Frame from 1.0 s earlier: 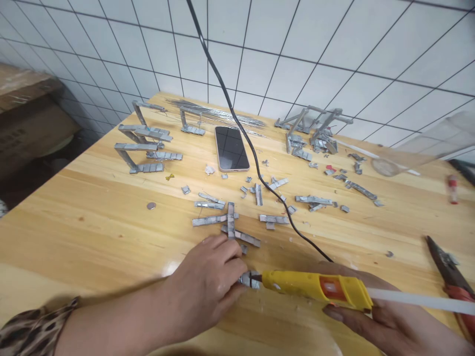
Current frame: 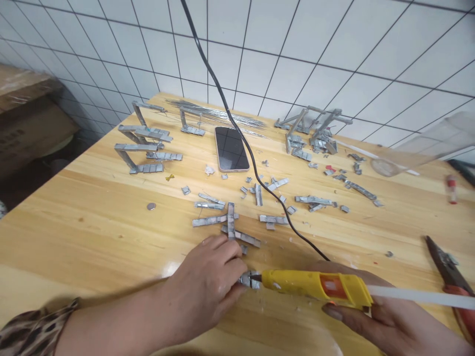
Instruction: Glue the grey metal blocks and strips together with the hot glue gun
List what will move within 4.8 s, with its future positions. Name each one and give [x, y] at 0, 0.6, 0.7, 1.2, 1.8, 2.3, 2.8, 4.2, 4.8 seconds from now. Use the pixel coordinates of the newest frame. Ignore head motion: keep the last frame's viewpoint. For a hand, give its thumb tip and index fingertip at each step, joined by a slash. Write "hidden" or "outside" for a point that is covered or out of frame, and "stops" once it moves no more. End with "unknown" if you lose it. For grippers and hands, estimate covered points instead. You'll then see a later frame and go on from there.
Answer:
yellow hot glue gun: [319, 285] [323, 289] [323, 290] [318, 282] [321, 286] [380, 217] [334, 205] stops
right hand: [323, 307]/[305, 278] [332, 314]/[306, 273] [331, 312]/[307, 272] [323, 303]/[300, 274] [327, 305]/[311, 284] [367, 240]/[375, 246] [327, 215]/[321, 208] [263, 282]/[255, 281] [259, 276]/[254, 278]

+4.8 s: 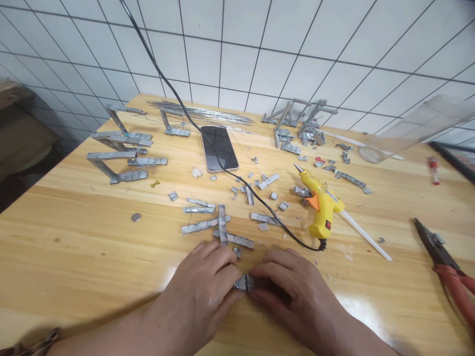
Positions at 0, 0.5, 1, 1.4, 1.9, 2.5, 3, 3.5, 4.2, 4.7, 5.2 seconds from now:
left hand: [239, 282]/[240, 289] [240, 282]/[240, 290] [235, 291]/[243, 277] [231, 288]/[237, 285] [233, 283]/[231, 292] [233, 281]/[231, 292] [228, 290]/[235, 285] [230, 286]/[232, 291] [230, 285]/[231, 294] [229, 285]/[232, 295] [227, 289]/[232, 295]
right hand: [255, 280]/[249, 283] [254, 280]/[247, 286] [256, 293]/[244, 277] [256, 290]/[247, 285] [255, 284]/[248, 288] [254, 283]/[248, 288] [255, 290]/[246, 279] [255, 286]/[247, 285] [251, 285]/[246, 287] [250, 291]/[246, 291] [251, 293]/[247, 291]

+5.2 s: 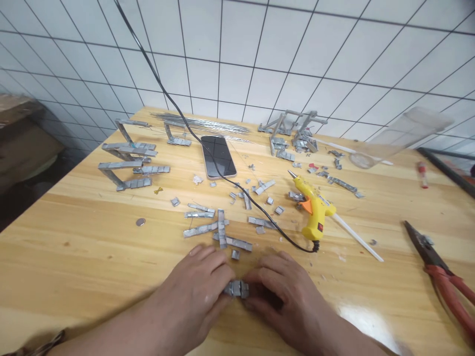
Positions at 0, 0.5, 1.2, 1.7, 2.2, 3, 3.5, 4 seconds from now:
left hand: [226, 290]/[231, 296] [221, 295]/[232, 289] [215, 288]/[215, 291] [211, 292]/[209, 286] [200, 287]/[207, 291] [204, 287]/[211, 291] [208, 249]/[215, 257] [211, 248]/[229, 246]
right hand: [249, 293]/[245, 292] [252, 300]/[247, 289] [251, 293]/[249, 293] [252, 305]/[248, 286] [251, 299]/[246, 285] [244, 313]/[241, 283] [255, 264]/[248, 271] [253, 243]/[244, 238]

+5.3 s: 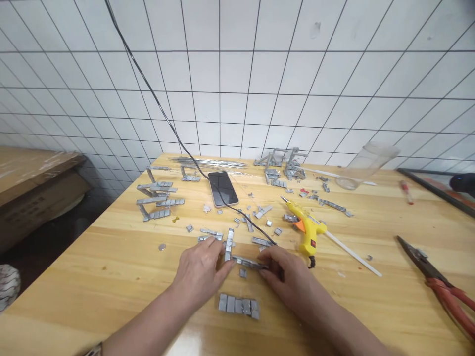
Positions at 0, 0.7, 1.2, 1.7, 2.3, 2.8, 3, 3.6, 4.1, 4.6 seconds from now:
grey metal strip: [249, 263] [261, 251] [247, 266] [252, 262] [247, 273] [256, 252] [252, 260] [250, 257] [250, 256] [252, 263]
grey metal strip: [229, 245] [232, 251] [237, 278] [237, 278] [188, 258] stops
grey metal strip: [216, 249] [216, 249] [216, 249] [216, 249] [216, 249] [220, 246] [224, 241] [246, 274] [244, 263] [224, 256]
left hand: [227, 258]/[222, 260] [219, 243]/[213, 245] [235, 254]/[228, 265] [239, 253]/[234, 240] [193, 234]/[196, 233] [208, 253]/[210, 258] [220, 249]/[216, 255] [240, 266]/[241, 280] [236, 250]/[234, 256] [228, 240]/[229, 237]
right hand: [268, 271]/[260, 268] [275, 260]/[269, 260] [263, 271]/[255, 271] [267, 266]/[259, 265] [266, 273]/[260, 277] [273, 258]/[266, 259] [269, 264]/[262, 265] [262, 276]/[254, 262] [256, 273]/[251, 272] [262, 269]/[257, 261]

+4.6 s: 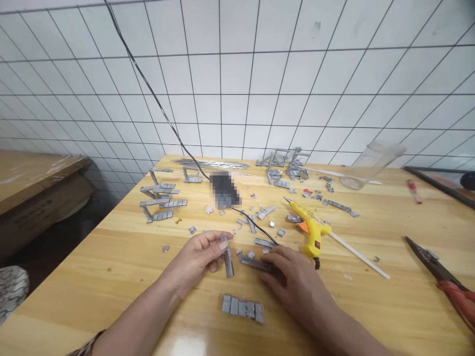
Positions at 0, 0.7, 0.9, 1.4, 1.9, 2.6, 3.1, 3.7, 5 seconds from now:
grey metal strip: [227, 257] [178, 222] [188, 233] [154, 217] [138, 285] [216, 211] [216, 259] [213, 265] hidden
left hand: [230, 241]/[232, 238] [201, 223]/[198, 212] [206, 235]/[203, 232] [163, 204]/[169, 211] [150, 287]/[153, 288] [230, 216]/[232, 214] [218, 261]/[220, 272] [208, 267]/[213, 273] unknown

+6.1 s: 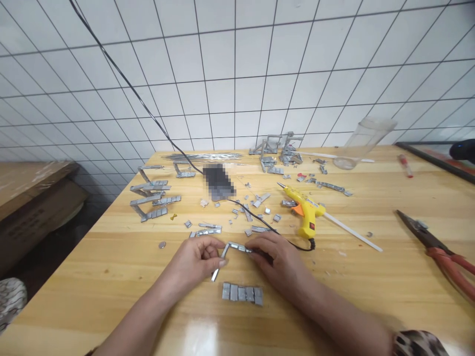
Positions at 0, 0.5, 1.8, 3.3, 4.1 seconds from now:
left hand: [228, 260]/[226, 251] [229, 259]/[230, 243] [228, 257]/[229, 243] [230, 257]/[233, 242] [224, 254]/[229, 240]
right hand: [254, 251]/[245, 250] [256, 259]/[248, 244] [257, 243]/[245, 244] [256, 245]/[243, 244] [256, 244]/[241, 239]

